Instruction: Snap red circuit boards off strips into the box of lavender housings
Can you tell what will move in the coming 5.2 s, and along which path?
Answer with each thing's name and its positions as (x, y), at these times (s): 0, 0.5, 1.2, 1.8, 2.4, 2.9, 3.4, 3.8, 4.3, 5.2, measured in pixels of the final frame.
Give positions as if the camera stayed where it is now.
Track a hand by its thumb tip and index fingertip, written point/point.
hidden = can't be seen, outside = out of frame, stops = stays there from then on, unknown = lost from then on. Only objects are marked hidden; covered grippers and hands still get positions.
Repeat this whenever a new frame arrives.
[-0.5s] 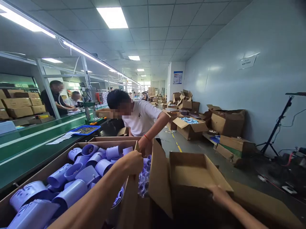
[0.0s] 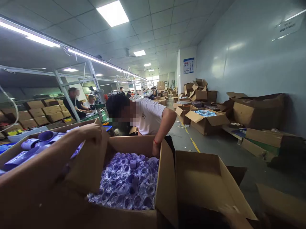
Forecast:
shallow empty cardboard box: (207, 188) (207, 184) (207, 177) stops
red circuit board panel with wires: hidden (127, 215) (121, 190) (120, 188) (127, 181) (129, 181) (128, 181) (127, 181) (126, 182) hidden
thin pale circuit board edge strip: hidden hidden hidden hidden hidden hidden hidden (135, 166) (154, 180) (210, 222)

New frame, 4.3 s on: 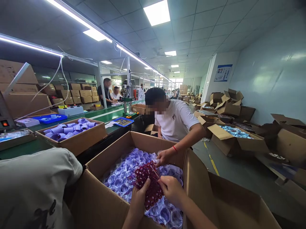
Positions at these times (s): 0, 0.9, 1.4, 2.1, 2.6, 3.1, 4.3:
red circuit board panel with wires: (149, 183) hidden hidden outside outside outside outside
thin pale circuit board edge strip: (180, 194) outside hidden hidden hidden hidden hidden
right hand: (158, 180)/(162, 190) outside unknown

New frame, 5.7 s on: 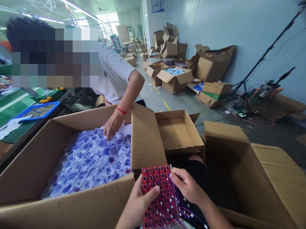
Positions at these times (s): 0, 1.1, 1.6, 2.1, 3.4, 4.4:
red circuit board panel with wires: (159, 195) (155, 190) (157, 193) (156, 192) (156, 193) (150, 190)
left hand: (161, 184)/(155, 174) (155, 180)/(150, 174) (155, 181)/(151, 173) (155, 182)/(150, 174) (154, 183)/(149, 175) (149, 180)/(144, 176)
right hand: (169, 172)/(177, 184) (169, 173)/(171, 183) (167, 177)/(177, 189) (168, 180)/(173, 191) (167, 186)/(175, 198) (172, 201)/(164, 192)

